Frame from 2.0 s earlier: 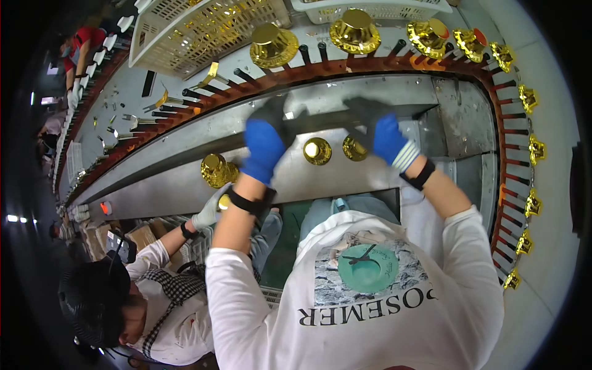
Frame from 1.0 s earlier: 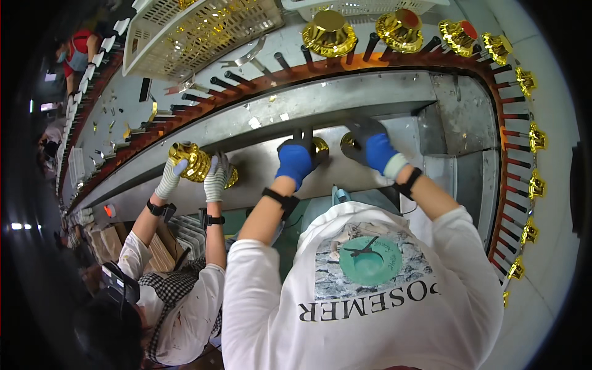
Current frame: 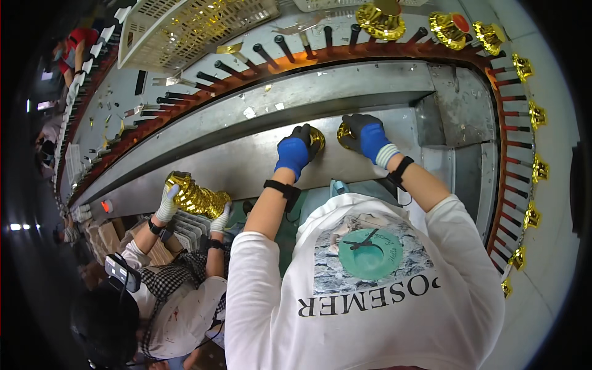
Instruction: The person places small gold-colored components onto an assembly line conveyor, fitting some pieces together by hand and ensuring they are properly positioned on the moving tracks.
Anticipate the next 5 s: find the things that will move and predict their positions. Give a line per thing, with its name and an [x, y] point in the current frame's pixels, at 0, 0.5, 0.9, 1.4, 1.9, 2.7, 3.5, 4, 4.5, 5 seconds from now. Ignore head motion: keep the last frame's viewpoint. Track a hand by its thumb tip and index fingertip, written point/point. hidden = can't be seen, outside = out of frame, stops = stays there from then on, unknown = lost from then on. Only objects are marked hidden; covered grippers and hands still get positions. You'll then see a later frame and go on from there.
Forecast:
gold cup: [380, 18] [330, 32] [316, 116] [324, 145] [324, 145] hidden hidden hidden hidden hidden
gold cup: [450, 30] [389, 25] [355, 112] [366, 137] [366, 137] hidden hidden hidden hidden hidden
gold cup: [489, 37] [489, 37] [489, 37] [489, 37] [362, 31] [321, 142] hidden hidden hidden hidden
gold cup: [522, 67] [522, 67] [522, 67] [522, 67] [436, 42] [365, 131] hidden hidden hidden hidden
gold cup: [536, 115] [536, 115] [536, 115] [536, 115] [536, 115] [536, 115] [306, 127] [315, 136] [315, 136] hidden
gold cup: [539, 169] [539, 169] [539, 169] [539, 169] [539, 169] [539, 169] [381, 122] [364, 129] [364, 129] hidden
gold cup: [531, 216] [531, 216] [531, 216] [531, 216] [531, 216] [531, 216] [531, 216] [531, 216] [426, 22] [307, 131]
gold cup: [517, 258] [517, 258] [517, 258] [517, 258] [517, 258] [517, 258] [517, 258] [517, 258] [467, 33] [362, 128]
left hand: [318, 139]/[308, 122] [341, 22]/outside [322, 119]/[315, 95] [338, 114]/[326, 81] [372, 37]/[361, 15] [346, 112]/[336, 79] [310, 127]/[302, 108] [325, 124]/[311, 93] [418, 33]/[409, 6] [312, 135]/[300, 112]
right hand: [346, 134]/[346, 116] [382, 19]/[390, 4] [359, 116]/[358, 92] [404, 91]/[404, 72] [416, 27]/[421, 12] [414, 63]/[423, 41] [379, 126]/[377, 104] [388, 109]/[391, 81] [447, 23]/[453, 9] [360, 128]/[356, 105]

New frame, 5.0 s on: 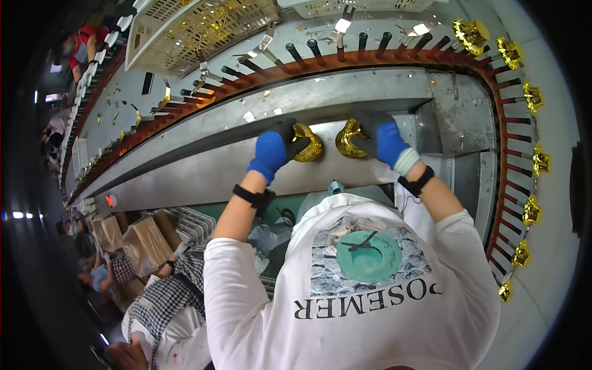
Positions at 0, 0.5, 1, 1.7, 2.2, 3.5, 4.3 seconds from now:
stack of gold cups: [308, 146] [309, 143] [254, 150] [196, 158] [202, 165] stops
stack of gold cups: [351, 142] [362, 141] [300, 141] [246, 156] stops
gold cup: [301, 138] [308, 140] [260, 146] [187, 155] hidden hidden hidden
gold cup: [353, 135] [365, 137] [280, 142] [213, 154] hidden hidden hidden
gold cup: [471, 35] [471, 35] [471, 35] [471, 35] [278, 39] [300, 148] hidden
gold cup: [509, 52] [509, 52] [509, 52] [509, 52] [331, 31] [346, 146] hidden
gold cup: [533, 97] [533, 97] [533, 97] [533, 97] [533, 97] [306, 38] [309, 144]
gold cup: [541, 160] [541, 160] [541, 160] [541, 160] [541, 160] [370, 34] [344, 137]
left hand: [309, 140]/[297, 117] [297, 147]/[278, 136] [254, 151]/[248, 137] [195, 168]/[186, 163] [279, 37]/[265, 11] [311, 24]/[294, 2] [311, 148]/[299, 129]
right hand: [357, 135]/[353, 112] [363, 150]/[374, 122] [277, 156]/[281, 128] [248, 151]/[250, 132] [325, 23]/[329, 0] [370, 20]/[374, 4] [338, 140]/[338, 127]

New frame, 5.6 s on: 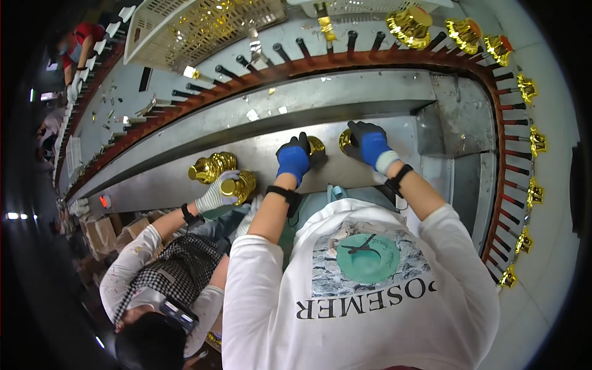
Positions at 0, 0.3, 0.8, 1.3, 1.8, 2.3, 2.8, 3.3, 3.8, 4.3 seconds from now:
gold cup: [409, 27] [409, 27] [340, 90] [315, 150] [314, 158] hidden hidden hidden hidden hidden
gold cup: [464, 35] [464, 35] [418, 83] [360, 142] [359, 147] hidden hidden hidden hidden hidden
gold cup: [499, 49] [499, 49] [499, 49] [499, 49] [393, 36] [314, 145] [330, 149] [330, 149] hidden hidden
gold cup: [526, 88] [526, 88] [526, 88] [526, 88] [446, 42] [374, 132] [368, 140] [368, 140] hidden hidden
gold cup: [536, 142] [536, 142] [536, 142] [536, 142] [536, 142] [536, 142] [536, 142] [423, 38] [316, 144] [342, 148]
gold cup: [535, 192] [535, 192] [535, 192] [535, 192] [535, 192] [535, 192] [535, 192] [465, 47] [369, 135] [384, 137]
left hand: [322, 150]/[305, 131] [382, 62]/[368, 22] [346, 102]/[336, 74] [318, 152]/[300, 128] [401, 30]/[384, 4] [316, 143]/[305, 124] [338, 130]/[331, 106] [409, 40]/[396, 19] [316, 144]/[304, 129] [396, 93]/[391, 56]
right hand: [349, 140]/[350, 120] [432, 35]/[441, 20] [400, 92]/[404, 70] [350, 143]/[353, 121] [433, 28]/[442, 14] [371, 129]/[369, 109] [392, 110]/[399, 83] [441, 32]/[450, 18] [356, 137]/[358, 114] [459, 50]/[475, 36]

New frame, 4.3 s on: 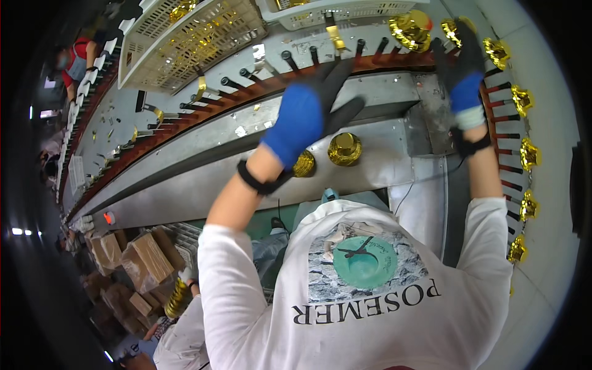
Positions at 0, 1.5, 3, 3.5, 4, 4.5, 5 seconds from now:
gold cup: [497, 53] [497, 53] [241, 172] [205, 174] [169, 177] hidden hidden
gold cup: [524, 100] [524, 100] [310, 150] [248, 165] [194, 171] hidden hidden
stack of gold cups: [302, 164] [302, 164] [257, 170] [223, 172] [182, 177] stops
stack of gold cups: [344, 150] [344, 150] [308, 157] [246, 166] [200, 172] hidden hidden
gold cup: [529, 154] [529, 154] [529, 154] [529, 154] [529, 154] [529, 154] [275, 146]
gold cup: [527, 205] [527, 205] [527, 205] [527, 205] [527, 205] [527, 205] [313, 125]
left hand: [355, 100]/[346, 62] [380, 86]/[377, 49] [263, 169]/[245, 151] [227, 172]/[215, 158] [181, 176]/[166, 173] [232, 94]/[202, 57] [277, 151]/[267, 127]
right hand: [428, 43]/[444, 24] [445, 17]/[457, 1] [298, 165]/[304, 138] [238, 179]/[241, 151] [207, 180]/[207, 150] [283, 41]/[284, 12] [319, 128]/[315, 110]

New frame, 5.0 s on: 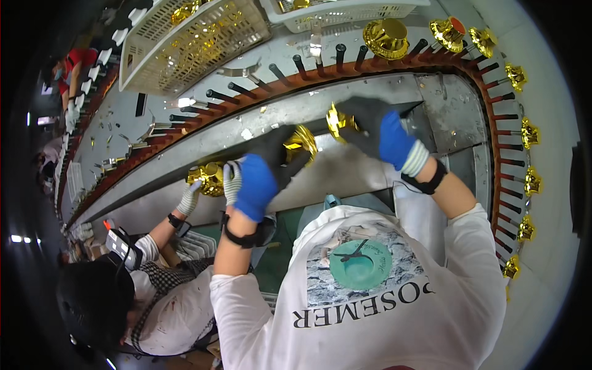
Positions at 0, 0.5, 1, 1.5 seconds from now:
gold cup: [300, 145] [307, 151] [297, 168] hidden
gold cup: [341, 123] [346, 146] [338, 164] hidden
gold cup: [386, 39] [386, 39] [285, 70] [300, 156]
gold cup: [448, 34] [448, 34] [354, 52] [336, 152]
left hand: [302, 151]/[291, 126] [311, 153]/[296, 135] [299, 76]/[284, 53] [302, 149]/[295, 141]
right hand: [343, 127]/[340, 109] [341, 143]/[338, 125] [351, 55]/[354, 26] [334, 154]/[333, 141]

